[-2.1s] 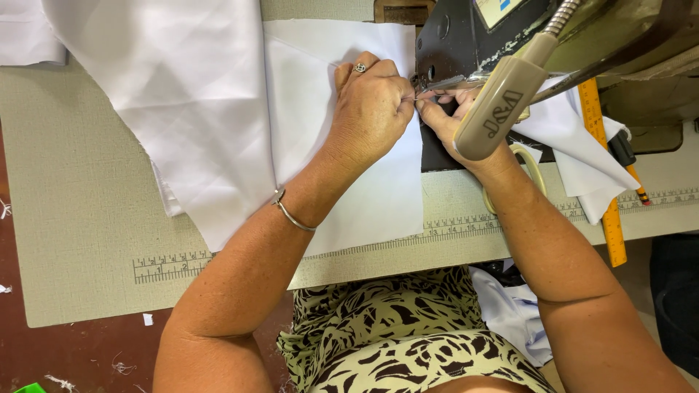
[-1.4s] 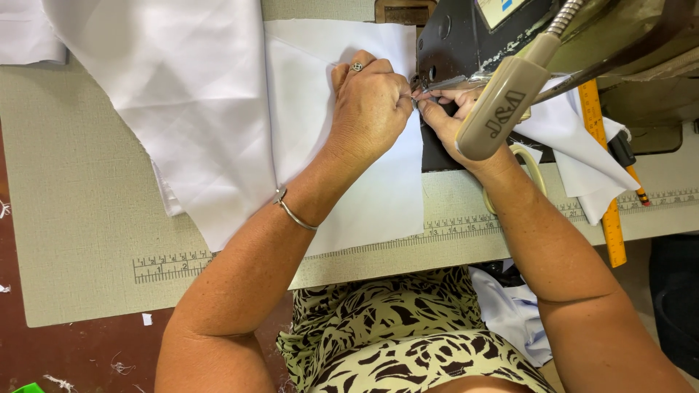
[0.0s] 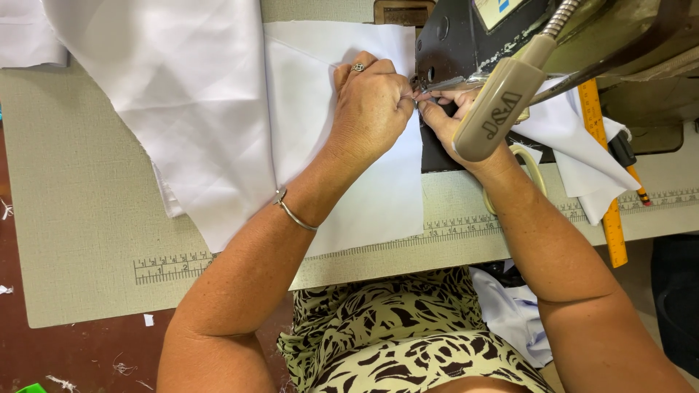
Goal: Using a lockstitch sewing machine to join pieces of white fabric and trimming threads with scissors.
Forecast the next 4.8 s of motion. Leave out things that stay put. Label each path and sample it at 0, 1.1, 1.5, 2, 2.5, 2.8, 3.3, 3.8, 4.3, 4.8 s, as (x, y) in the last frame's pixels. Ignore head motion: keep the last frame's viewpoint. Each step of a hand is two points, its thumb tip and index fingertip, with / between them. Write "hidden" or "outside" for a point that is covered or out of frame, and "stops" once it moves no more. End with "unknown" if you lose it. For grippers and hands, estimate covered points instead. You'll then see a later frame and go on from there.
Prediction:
right hand: (421, 101)/(416, 98) (421, 97)/(421, 96) (423, 96)/(425, 109) (421, 101)/(423, 102) (424, 96)/(430, 117) (424, 99)/(428, 115) (423, 96)/(428, 105) (419, 100)/(417, 95) stops

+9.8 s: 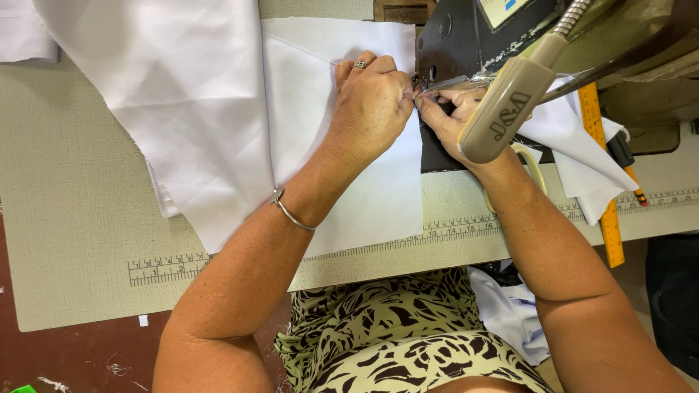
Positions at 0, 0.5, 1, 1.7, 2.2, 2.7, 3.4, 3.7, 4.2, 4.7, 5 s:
cream-handled scissors: (526, 158) (526, 158) (526, 158) (526, 158) (526, 158) (526, 158) (526, 158) (526, 158) (526, 158) (501, 159) (508, 169)
left hand: (402, 95)/(409, 99) (402, 96)/(408, 100) (401, 97)/(408, 100) (401, 98)/(407, 100) (402, 97)/(408, 97) (402, 97)/(409, 99) (396, 100)/(407, 100) (403, 107)/(410, 104) (398, 101)/(405, 109) (404, 106)/(411, 116) (404, 104)/(410, 115)
right hand: (419, 98)/(421, 103) (418, 98)/(422, 103) (421, 97)/(429, 109) (423, 101)/(421, 98) (420, 102)/(423, 103) (421, 98)/(425, 102) (425, 102)/(430, 101) (421, 101)/(422, 105) (428, 100)/(428, 102) (508, 200)/(520, 160) (515, 200)/(508, 153)

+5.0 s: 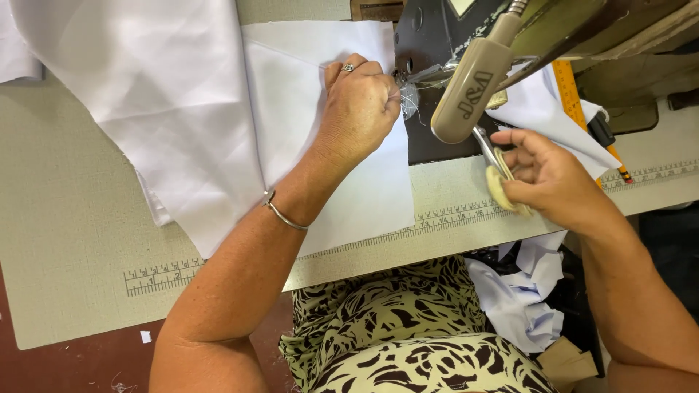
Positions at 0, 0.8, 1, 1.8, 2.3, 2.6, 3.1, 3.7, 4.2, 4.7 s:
cream-handled scissors: (491, 156) (454, 164) (449, 163) (435, 132) stops
left hand: (386, 100)/(393, 111) (386, 101)/(394, 109) (386, 99)/(394, 107) (377, 96)/(380, 105) stops
right hand: (501, 185)/(491, 140) (481, 191)/(461, 162) (468, 193)/(456, 161) (411, 97)/(407, 94) (398, 98)/(393, 89) stops

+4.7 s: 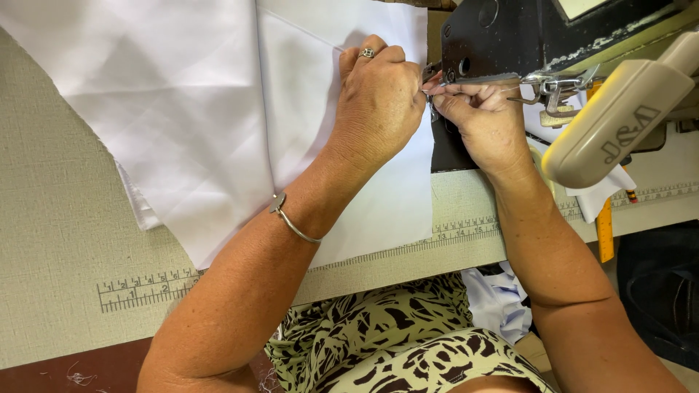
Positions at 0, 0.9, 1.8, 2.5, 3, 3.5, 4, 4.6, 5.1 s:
left hand: (410, 89)/(410, 95) (409, 88)/(410, 97) (412, 87)/(415, 96) (410, 92)/(410, 98) (408, 87)/(411, 95) (411, 86)/(408, 94) (412, 88)/(410, 91) (424, 84)/(411, 95) (416, 86)/(415, 95)

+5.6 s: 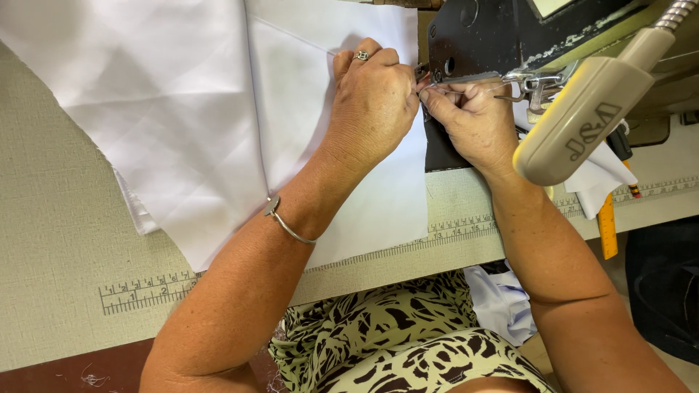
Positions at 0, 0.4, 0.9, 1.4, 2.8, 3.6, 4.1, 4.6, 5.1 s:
left hand: (407, 87)/(407, 94) (404, 88)/(410, 93) (403, 87)/(405, 96) (403, 87)/(402, 95) (409, 93)/(416, 106) (472, 243)/(480, 256) (485, 226)/(482, 230) (505, 218)/(503, 218) (500, 206)/(489, 210)
right hand: (426, 91)/(419, 98) (426, 90)/(421, 101) (431, 92)/(420, 98) (426, 97)/(427, 101) (444, 98)/(440, 90) (493, 215)/(487, 196) outside (512, 212)/(502, 203) (524, 181)/(512, 201)

